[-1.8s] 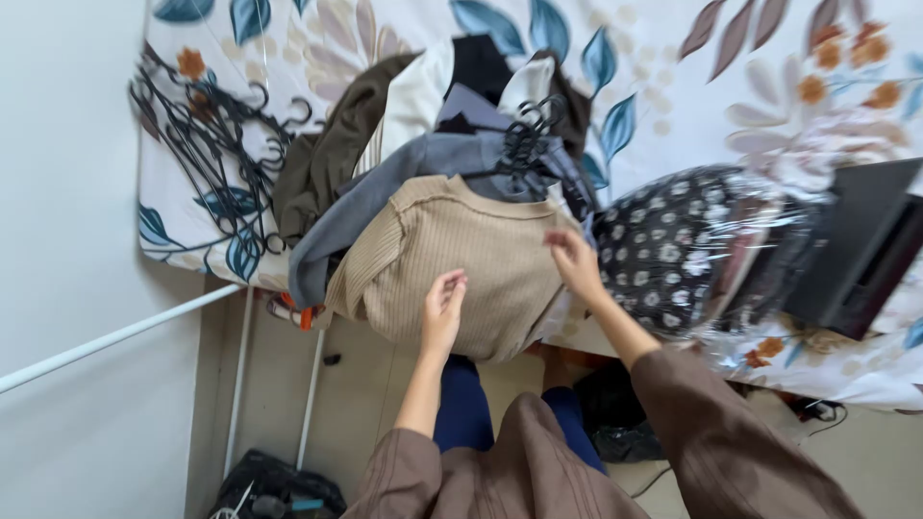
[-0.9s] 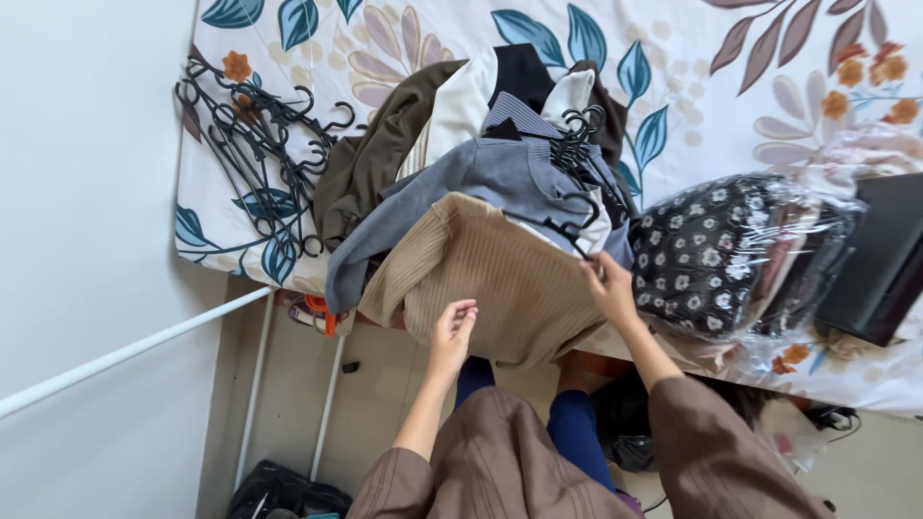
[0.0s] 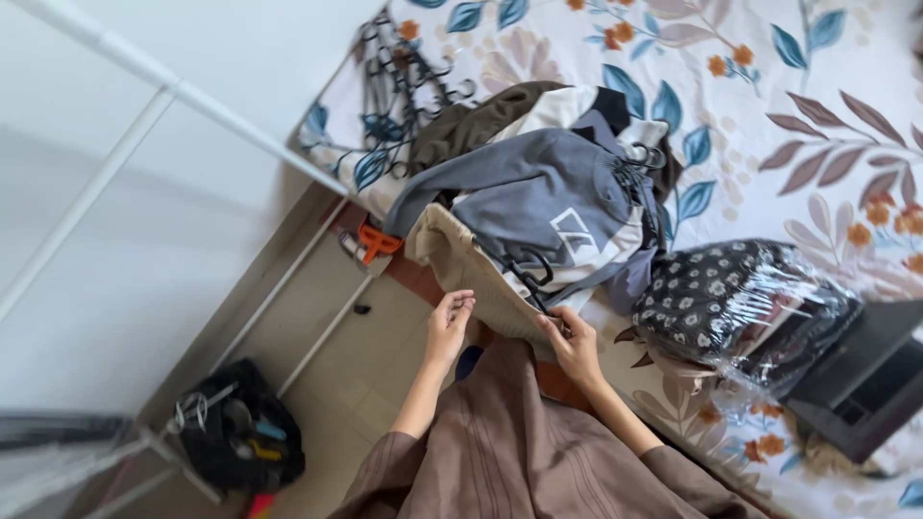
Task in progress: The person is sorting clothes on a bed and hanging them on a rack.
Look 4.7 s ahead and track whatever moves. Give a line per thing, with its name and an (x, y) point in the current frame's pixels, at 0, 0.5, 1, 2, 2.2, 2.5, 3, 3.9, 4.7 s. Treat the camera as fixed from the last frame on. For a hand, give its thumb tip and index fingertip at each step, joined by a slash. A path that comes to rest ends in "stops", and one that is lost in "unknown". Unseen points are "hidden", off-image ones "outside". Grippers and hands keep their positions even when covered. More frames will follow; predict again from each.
beige ribbed sweater on hanger: (473, 274) (373, 281) (325, 289) (225, 281) (218, 284) (205, 285) (213, 277) (281, 337) (281, 337)
left hand: (470, 300)/(472, 293) (341, 344)/(343, 332) (277, 367)/(277, 353) (206, 344)/(207, 335) (201, 352)/(201, 341) (199, 356)/(196, 344) (203, 352)/(199, 340) (383, 284)/(389, 273) (539, 227)/(541, 221)
right hand: (541, 317)/(548, 315) (407, 317)/(420, 315) (327, 319)/(340, 315) (147, 291)/(168, 292) (126, 295)/(147, 296) (104, 305)/(124, 303) (113, 300)/(133, 295) (459, 261)/(456, 261) (622, 232)/(615, 232)

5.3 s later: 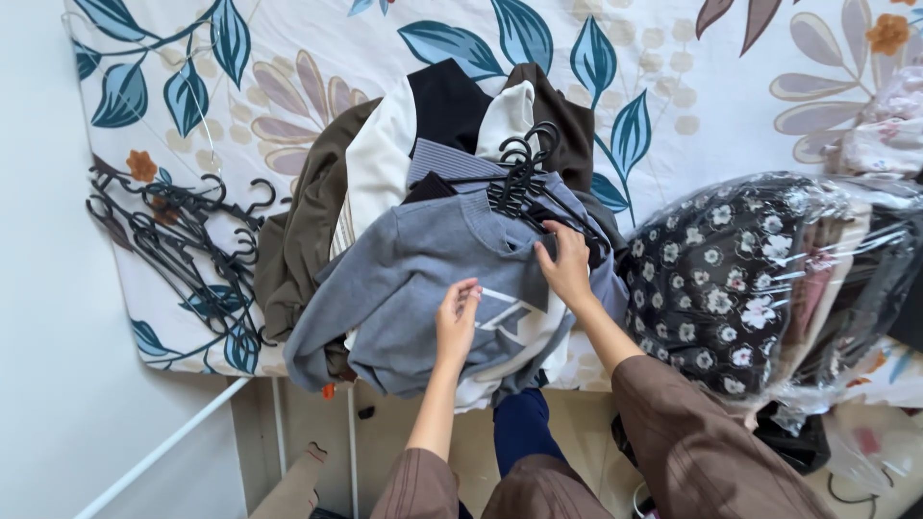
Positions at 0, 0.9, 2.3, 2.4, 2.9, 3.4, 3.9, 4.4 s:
blue-grey logo sweatshirt on hanger: (454, 281) (409, 330) outside outside outside outside outside outside
left hand: (478, 292)/(476, 281) (462, 324)/(463, 312) outside outside outside outside outside outside
right hand: (537, 244)/(545, 223) (521, 303)/(527, 291) outside outside outside outside outside outside

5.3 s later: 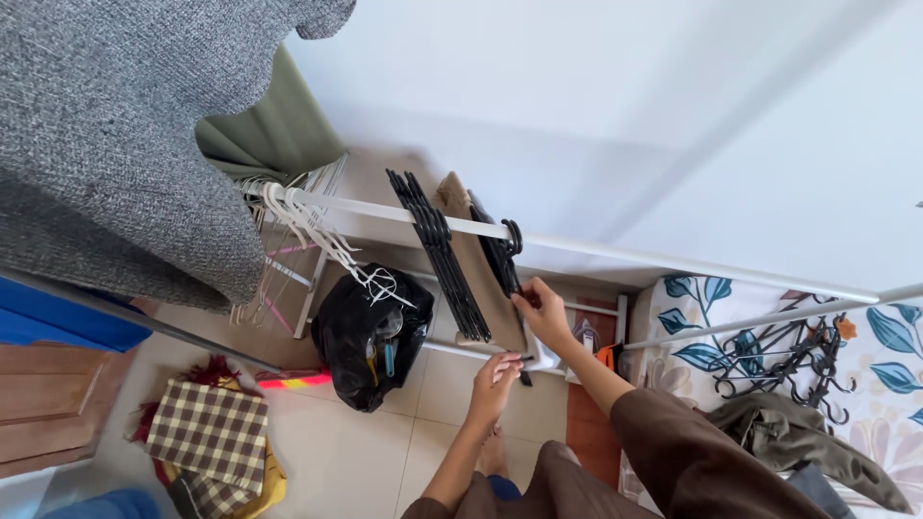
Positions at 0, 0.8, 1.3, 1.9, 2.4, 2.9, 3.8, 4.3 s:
blue-grey logo sweatshirt on hanger: (505, 267) (510, 291) (346, 293) stops
left hand: (515, 366)/(519, 355) (528, 371)/(532, 363) (549, 410)/(556, 403) outside outside outside outside (693, 508)/(693, 507)
right hand: (514, 295)/(521, 295) (532, 306)/(533, 295) (615, 421)/(610, 411) outside outside outside outside outside

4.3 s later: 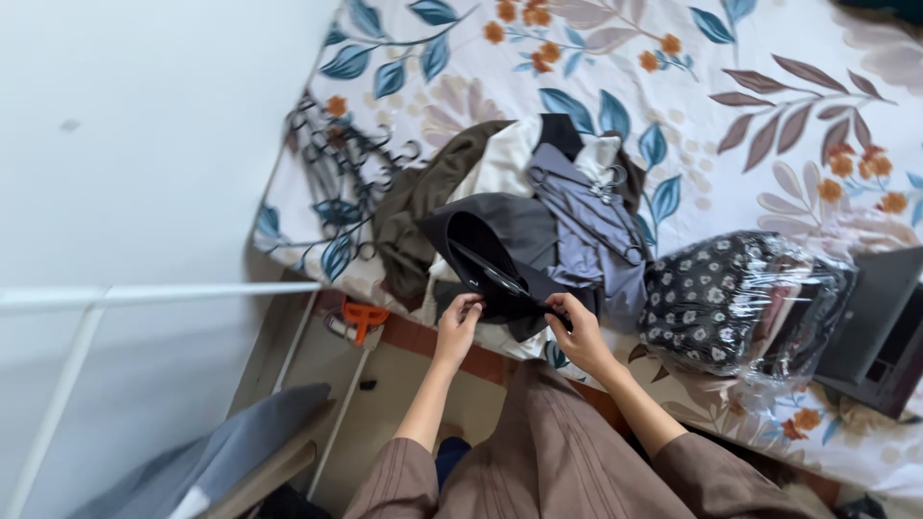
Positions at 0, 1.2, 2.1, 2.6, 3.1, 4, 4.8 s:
black garment on hanger: (498, 267) (265, 346) (226, 352) (215, 361) (202, 373) (201, 457) (201, 457)
left hand: (479, 304)/(482, 297) (233, 457)/(237, 437) (223, 463)/(221, 448) (213, 465)/(214, 449) (220, 456)/(219, 441) (336, 379)/(341, 365) (514, 289)/(516, 283)
right hand: (547, 316)/(550, 302) (255, 425)/(249, 409) (142, 429)/(131, 418) (133, 444)/(119, 435) (125, 461)/(104, 447) (393, 338)/(388, 321) (571, 271)/(571, 258)

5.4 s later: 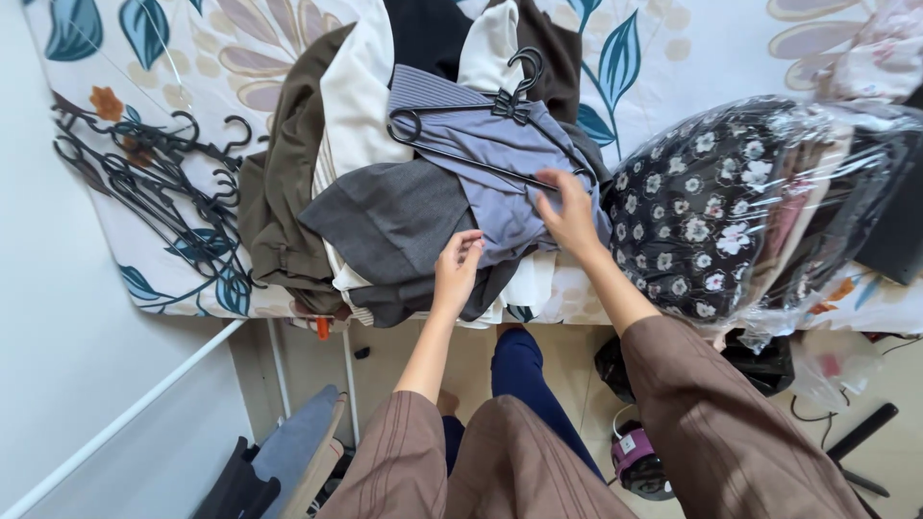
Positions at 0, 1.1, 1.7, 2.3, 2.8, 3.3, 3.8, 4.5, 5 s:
lavender garment with ribbed band on hanger: (505, 166) (505, 166) (481, 161) (485, 178) (506, 270) (547, 345) (434, 458) outside (296, 503)
single black plastic hanger: (493, 133) (562, 60) (577, 85) stops
left hand: (479, 242)/(480, 233) (494, 231)/(495, 223) (489, 234)/(491, 226) (467, 250)/(467, 239) (482, 218)/(450, 201) (502, 284)/(493, 271) (334, 342)/(328, 338) (323, 504)/(290, 501) (464, 454)/(447, 455)
right hand: (538, 194)/(541, 174) (553, 127)/(598, 98) (520, 136)/(526, 124) (536, 208)/(540, 193) (544, 304)/(548, 287) (557, 429)/(559, 411) (547, 461)/(543, 435) outside/(434, 514) (334, 506)/(351, 491)

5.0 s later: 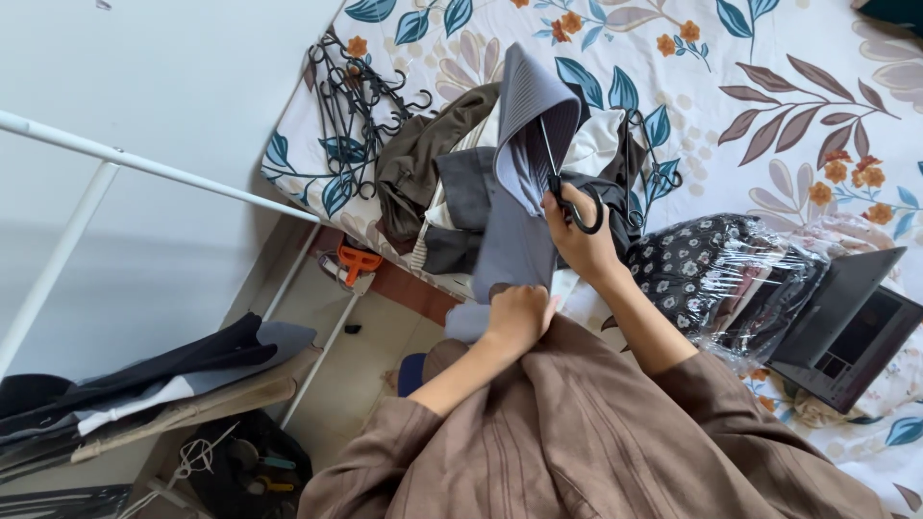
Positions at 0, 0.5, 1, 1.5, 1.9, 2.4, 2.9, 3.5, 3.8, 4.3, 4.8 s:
lavender garment with ribbed band on hanger: (522, 187) (519, 176) (373, 232) (229, 314) (180, 337) (158, 321) (161, 302) (126, 284) (130, 284) (116, 265) (116, 265)
left hand: (557, 299)/(537, 306) (520, 311)/(518, 312) (389, 296)/(391, 292) (252, 366)/(257, 357) (192, 377)/(195, 372) (187, 369)/(187, 364) (178, 378)/(182, 368) (164, 387)/(167, 378) (160, 392)/(163, 386) (79, 459)/(64, 464) (119, 445)/(120, 451)
right hand: (546, 195)/(551, 200) (549, 192)/(553, 203) (390, 269)/(407, 270) (238, 339)/(253, 333) (173, 353)/(183, 346) (127, 336)/(143, 323) (90, 319)/(109, 310) (127, 306)/(96, 282) (103, 308)/(80, 283) (87, 379)/(71, 374) (61, 482)/(70, 463)

